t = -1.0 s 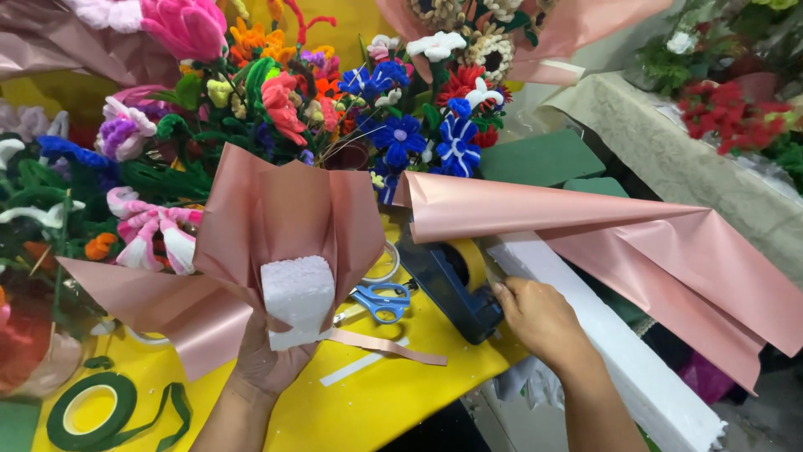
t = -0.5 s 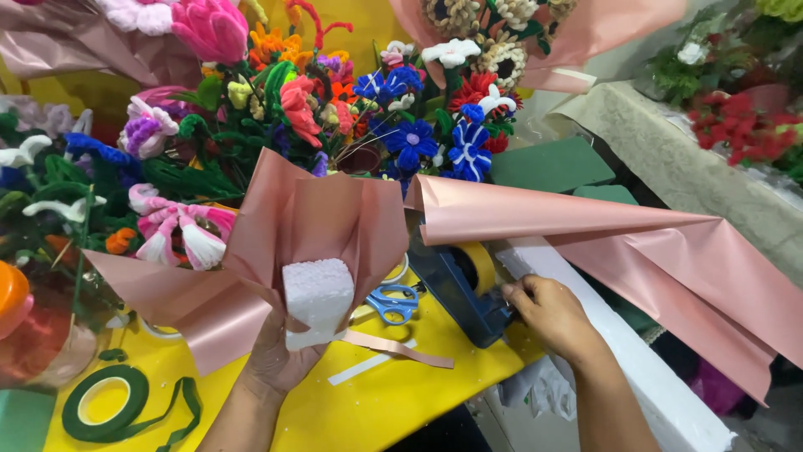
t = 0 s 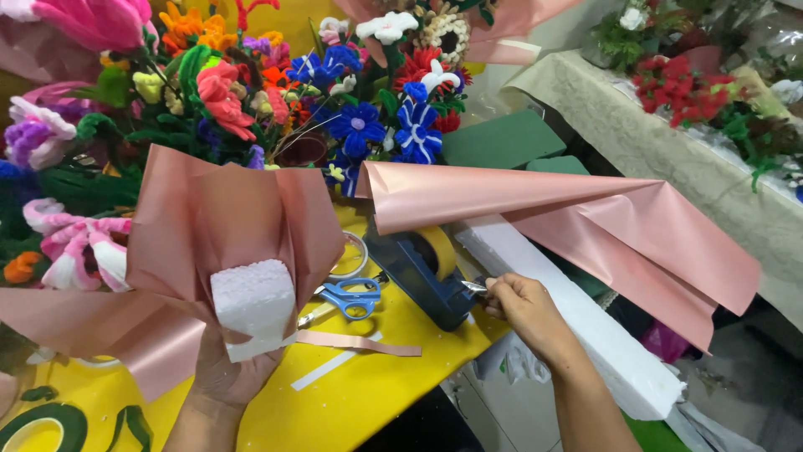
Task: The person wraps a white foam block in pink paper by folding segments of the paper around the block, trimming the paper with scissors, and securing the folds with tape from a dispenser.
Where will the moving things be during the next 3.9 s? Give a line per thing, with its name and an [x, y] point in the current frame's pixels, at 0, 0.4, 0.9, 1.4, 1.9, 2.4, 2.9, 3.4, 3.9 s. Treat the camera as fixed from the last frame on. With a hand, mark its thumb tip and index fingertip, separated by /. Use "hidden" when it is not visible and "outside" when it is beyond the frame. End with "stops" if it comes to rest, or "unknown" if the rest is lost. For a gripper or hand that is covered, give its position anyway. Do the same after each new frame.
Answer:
white foam block wrapped in pink paper: [246, 270] [237, 267] [265, 264] [317, 290] [300, 340] [310, 352] [321, 349] [283, 311] [259, 293]
strip of clear tape: [474, 286] [471, 285] [486, 301] [441, 198] hidden hidden hidden hidden hidden
left hand: [202, 307]/[251, 273] [206, 312]/[246, 272] [224, 310]/[251, 287] [286, 335]/[268, 285] [273, 371]/[265, 309] [266, 405]/[270, 335] [273, 406]/[285, 348] [230, 363]/[239, 321] [237, 336]/[199, 274]
right hand: [487, 282]/[495, 305] [477, 295]/[484, 307] [484, 305]/[493, 308] [445, 208]/[448, 181] [278, 295]/[206, 264] [269, 310]/[194, 264] [292, 324]/[221, 278] [242, 287]/[220, 283] [209, 256]/[207, 260]

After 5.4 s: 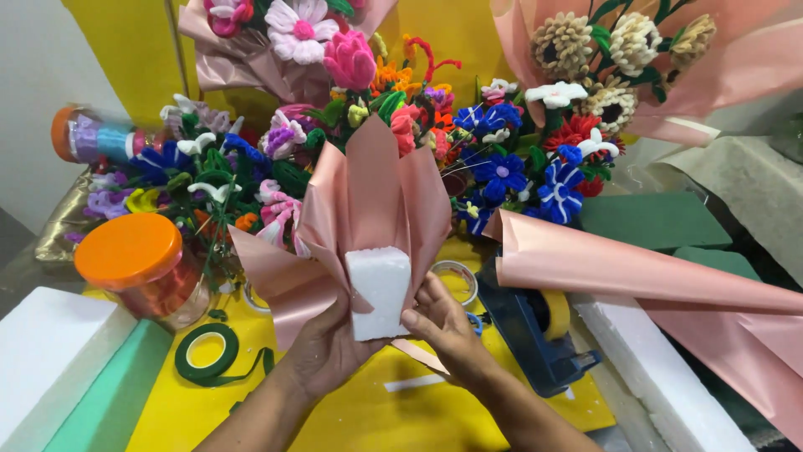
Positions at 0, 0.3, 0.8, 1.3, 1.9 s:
white foam block wrapped in pink paper: [376, 254] [395, 259] [391, 279] [389, 276] [399, 279]
left hand: [346, 293]/[387, 279] [362, 300]/[375, 280] [361, 294]/[364, 279] [353, 284]/[351, 285] [343, 294]/[341, 275]
right hand: [405, 313]/[400, 267] [407, 312]/[404, 280] [420, 304]/[419, 279] [421, 300]/[418, 282] [428, 302]/[428, 282]

